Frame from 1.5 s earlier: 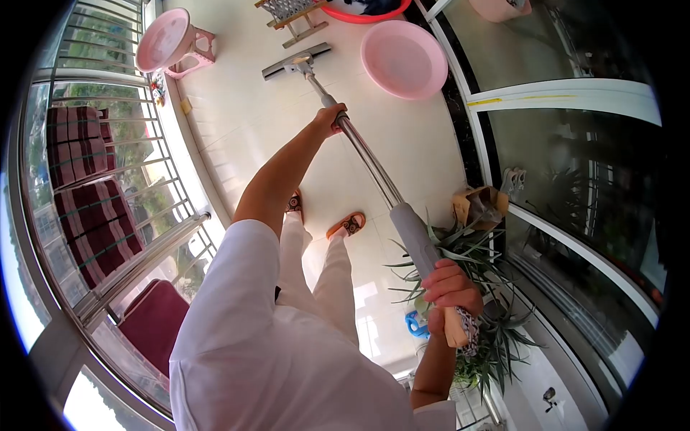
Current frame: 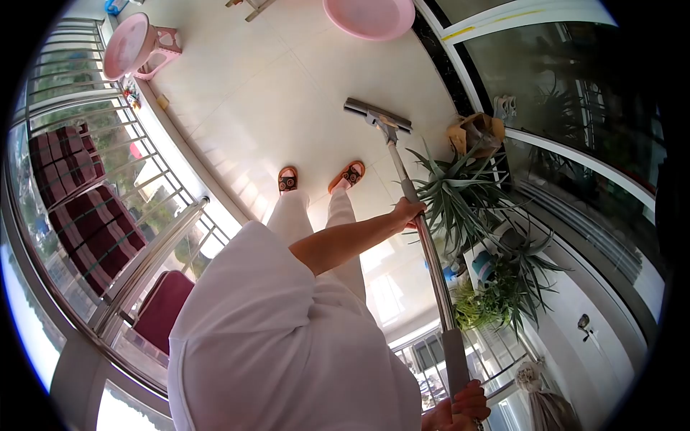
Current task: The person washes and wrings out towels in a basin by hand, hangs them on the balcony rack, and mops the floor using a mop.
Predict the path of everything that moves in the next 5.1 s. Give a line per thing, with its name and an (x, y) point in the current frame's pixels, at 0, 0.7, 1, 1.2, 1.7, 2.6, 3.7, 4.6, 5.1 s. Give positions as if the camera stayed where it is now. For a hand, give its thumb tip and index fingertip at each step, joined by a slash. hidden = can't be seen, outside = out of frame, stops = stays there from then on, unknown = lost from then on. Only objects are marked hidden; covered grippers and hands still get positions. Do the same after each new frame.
sponge mop with steel handle: (423, 232) (229, 192) (220, 177) (281, 216) (445, 300) (324, 300) (416, 283) (520, 224) (470, 256)
left hand: (426, 206)/(419, 208) (228, 133)/(230, 135) (213, 124)/(216, 130) (261, 154)/(262, 160) (443, 258)/(439, 260) (303, 234)/(304, 235) (360, 230)/(362, 233) (497, 185)/(492, 187) (453, 224)/(448, 227)
right hand: (466, 418)/(467, 411) (263, 359)/(272, 355) (242, 291)/(245, 287) (338, 344)/(346, 338) (501, 407)/(506, 404) (393, 414)/(399, 403) (514, 367)/(516, 355) (562, 336)/(556, 336) (493, 387)/(491, 387)

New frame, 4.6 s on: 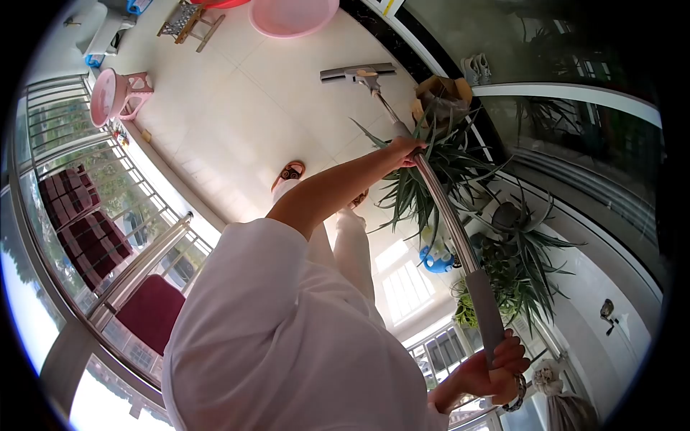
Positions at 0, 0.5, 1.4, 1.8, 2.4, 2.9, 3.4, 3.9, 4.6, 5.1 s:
sponge mop with steel handle: (431, 183) (353, 236) (342, 312) (371, 383) (343, 384) (373, 389) (403, 415) (425, 412) (407, 412) (397, 414)
left hand: (423, 144)/(418, 147) (367, 202)/(362, 206) (338, 238)/(333, 237) (371, 344)/(368, 343) (338, 323)/(335, 321) (364, 334)/(361, 334) (401, 387)/(399, 386) (431, 379)/(429, 379) (402, 393)/(399, 392) (391, 396)/(390, 394)
right hand: (508, 372)/(504, 367) (353, 424)/(356, 423) (352, 418)/(357, 412) outside outside outside outside outside outside outside

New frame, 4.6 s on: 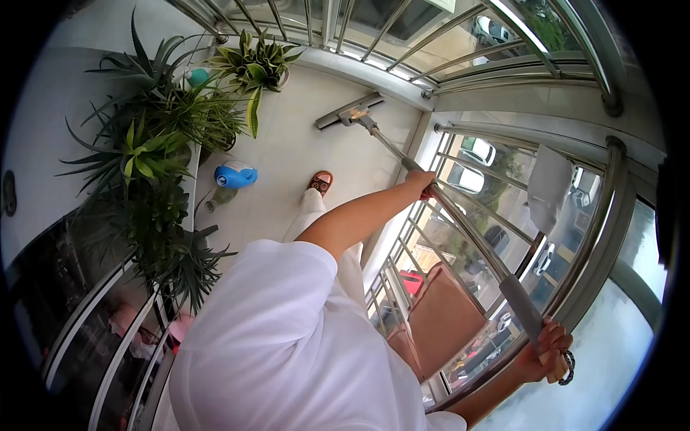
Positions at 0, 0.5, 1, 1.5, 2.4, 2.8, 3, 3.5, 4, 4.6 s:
sponge mop with steel handle: (453, 213) (454, 244) (385, 305) (338, 391) (335, 306) (327, 373) (317, 397) (310, 414) (295, 395) (300, 417)
left hand: (434, 176)/(432, 182) (443, 203)/(437, 208) (391, 237)/(386, 236) (344, 348)/(340, 345) (339, 212)/(334, 213) (333, 306)/(329, 306) (326, 351)/(323, 350) (318, 380)/(314, 378) (290, 336)/(287, 334) (309, 380)/(306, 379)
right hand: (555, 348)/(552, 349) (492, 405)/(492, 393) (373, 416)/(378, 411) outside (341, 414)/(342, 408) outside outside outside outside outside

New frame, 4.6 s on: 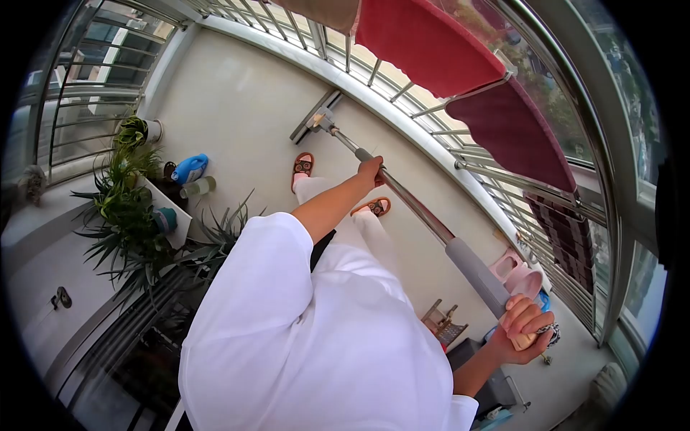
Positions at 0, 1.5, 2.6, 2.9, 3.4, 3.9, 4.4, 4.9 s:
sponge mop with steel handle: (412, 203) (273, 185) (497, 299) (508, 306) (446, 281) (338, 222) (411, 253) (511, 315)
left hand: (381, 159)/(381, 165) (254, 148)/(258, 153) (465, 247)/(461, 250) (476, 250)/(470, 252) (388, 206)/(385, 209) (296, 179)/(299, 183) (354, 198)/(354, 203) (473, 255)/(470, 258)
right hand: (550, 330)/(528, 329) (322, 276)/(303, 273) (563, 390)/(545, 395) (571, 392)/(555, 394) (543, 401)/(541, 377) (427, 351)/(436, 320) (506, 356)/(516, 349) (552, 385)/(553, 379)

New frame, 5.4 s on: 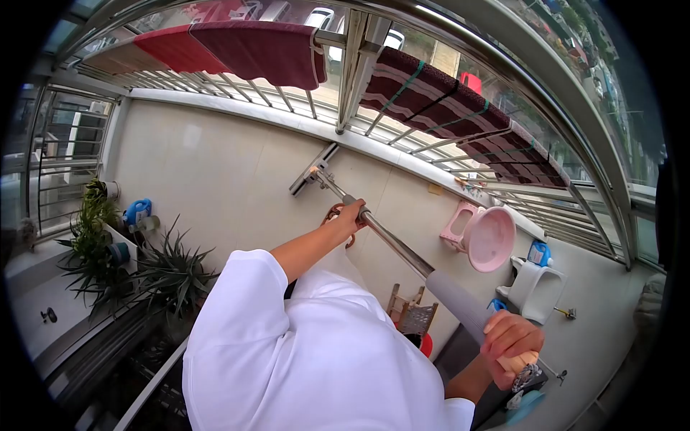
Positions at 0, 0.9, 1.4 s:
sponge mop with steel handle: (394, 242) (400, 232) (488, 325)
left hand: (362, 202)/(361, 206) (350, 196)/(349, 201) (462, 287)/(457, 289)
right hand: (502, 377)/(514, 348) (510, 305)/(514, 293) (540, 400)/(539, 394)

